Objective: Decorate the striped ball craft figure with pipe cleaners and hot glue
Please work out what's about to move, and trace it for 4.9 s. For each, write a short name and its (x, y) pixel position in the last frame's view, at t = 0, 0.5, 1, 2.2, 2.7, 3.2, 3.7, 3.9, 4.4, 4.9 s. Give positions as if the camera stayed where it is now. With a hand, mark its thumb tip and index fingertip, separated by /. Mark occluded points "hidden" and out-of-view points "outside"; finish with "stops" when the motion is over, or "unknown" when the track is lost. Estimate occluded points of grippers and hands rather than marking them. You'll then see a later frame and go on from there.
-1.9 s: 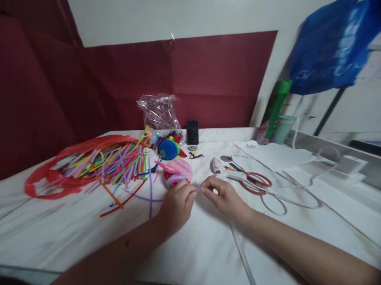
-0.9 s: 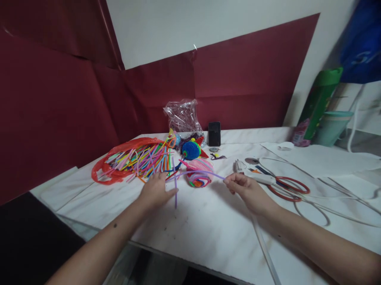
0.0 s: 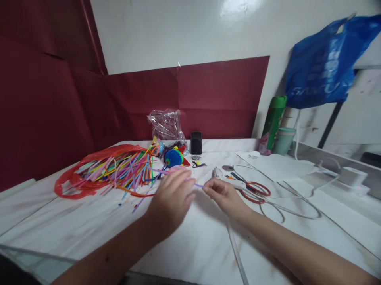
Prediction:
purple pipe cleaner with curled end: (168, 173) (163, 199) (165, 196) (167, 197) (167, 200) (168, 199) (167, 205) (165, 207) (167, 199) (166, 203)
straight purple pipe cleaner: (147, 195) (159, 189) stops
left hand: (189, 193)/(194, 186) (193, 189)/(196, 194) (195, 190)/(198, 196) (195, 191)/(197, 196) (197, 191)/(199, 195) (196, 192)/(198, 197) (199, 190)/(198, 196) (199, 189)/(197, 196) (197, 195)/(198, 201) (199, 190)/(200, 192)

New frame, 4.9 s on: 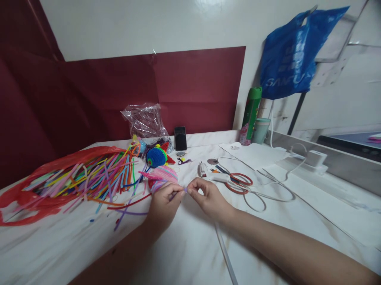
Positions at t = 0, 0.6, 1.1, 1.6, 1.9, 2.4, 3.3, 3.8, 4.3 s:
purple pipe cleaner with curled end: (145, 214) (146, 205) (146, 210) (146, 212) (147, 212) (145, 210) (146, 208) (147, 212) (145, 208)
left hand: (182, 192)/(184, 194) (178, 198)/(181, 205) (180, 193)/(181, 198) (182, 192)/(182, 197) (180, 193)/(182, 198) (181, 192)/(184, 198) (179, 197)/(181, 205) (183, 193)/(184, 198) (180, 195)/(182, 201)
right hand: (188, 189)/(189, 194) (187, 196)/(186, 202) (185, 193)/(186, 198) (189, 190)/(190, 196) (187, 192)/(188, 198) (189, 191)/(190, 198) (188, 195)/(187, 201) (189, 191)/(190, 196) (187, 194)/(186, 198)

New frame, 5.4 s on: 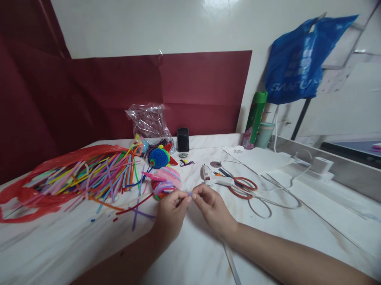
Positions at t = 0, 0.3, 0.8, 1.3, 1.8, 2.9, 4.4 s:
purple pipe cleaner with curled end: (153, 218) (152, 219) (150, 219) (148, 208) (148, 213) (150, 208) (152, 210)
left hand: (190, 198)/(188, 205) (188, 197)/(186, 205) (187, 196)/(187, 202) (183, 203)/(186, 208) (185, 200)/(186, 205) (184, 198)/(185, 206) (185, 195)/(187, 199)
right hand: (193, 194)/(194, 199) (192, 195)/(193, 200) (193, 196)/(193, 202) (191, 202)/(191, 209) (190, 200)/(190, 204) (192, 198)/(191, 201) (191, 195)/(191, 200)

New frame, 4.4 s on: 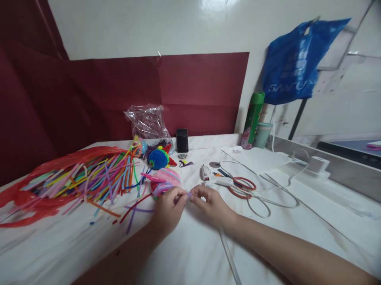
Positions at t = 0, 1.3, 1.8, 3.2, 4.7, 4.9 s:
purple pipe cleaner with curled end: (152, 211) (161, 219) stops
blue ball figure with red ears: (158, 158) (157, 158) (158, 138) (147, 160) (150, 156) (150, 156)
yellow coil with black tassel: (185, 163) (185, 163) (185, 163) hidden (185, 159) (177, 164)
left hand: (185, 196)/(187, 200) (161, 211)/(169, 203) (166, 216)/(168, 211) (176, 220)/(180, 208) (157, 203)/(167, 186) (158, 202)/(168, 185)
right hand: (190, 196)/(191, 201) (166, 149)/(168, 148) (161, 126)/(159, 127) (149, 151)/(150, 148) (179, 154)/(178, 153) (174, 160)/(171, 161)

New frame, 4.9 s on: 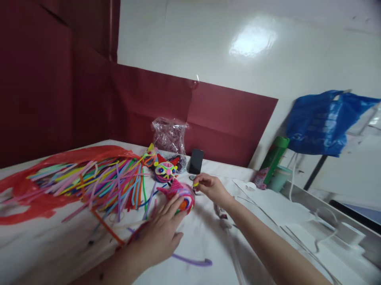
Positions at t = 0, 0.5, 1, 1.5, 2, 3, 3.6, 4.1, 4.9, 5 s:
pink striped ball figure: (180, 198) (183, 200) (186, 203) (181, 202) (183, 202) (181, 201) (179, 200) (174, 200) stops
yellow coil with black tassel: (195, 188) (192, 196) (201, 201) (205, 204) (211, 205) (206, 207) (209, 208) stops
left hand: (174, 233)/(189, 214) (176, 227)/(185, 212) (176, 221)/(180, 201) (173, 212)/(176, 192) (175, 214)/(177, 192) (177, 212)/(174, 187) (176, 204)/(170, 188) (178, 207)/(166, 187) stops
right hand: (196, 184)/(193, 184) (194, 190)/(188, 188) (200, 191)/(200, 190) (199, 196)/(200, 192) (204, 196)/(204, 193) (198, 199)/(197, 198) (196, 197)/(198, 195) (195, 199)/(196, 199) (197, 200)/(198, 198) (198, 198)/(200, 196)

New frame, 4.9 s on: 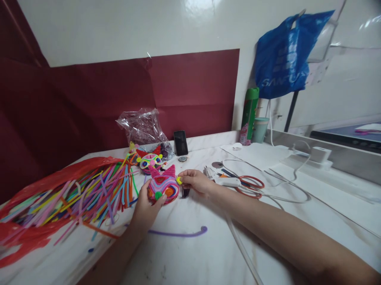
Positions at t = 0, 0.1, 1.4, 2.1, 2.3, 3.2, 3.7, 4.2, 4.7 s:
yellow coil with black tassel: (182, 186) (184, 184) (191, 195) stops
left hand: (162, 193)/(151, 179) (162, 193)/(151, 179) (164, 195)/(152, 179) (168, 196)/(154, 179) (168, 196)/(154, 179) (168, 200)/(153, 180) stops

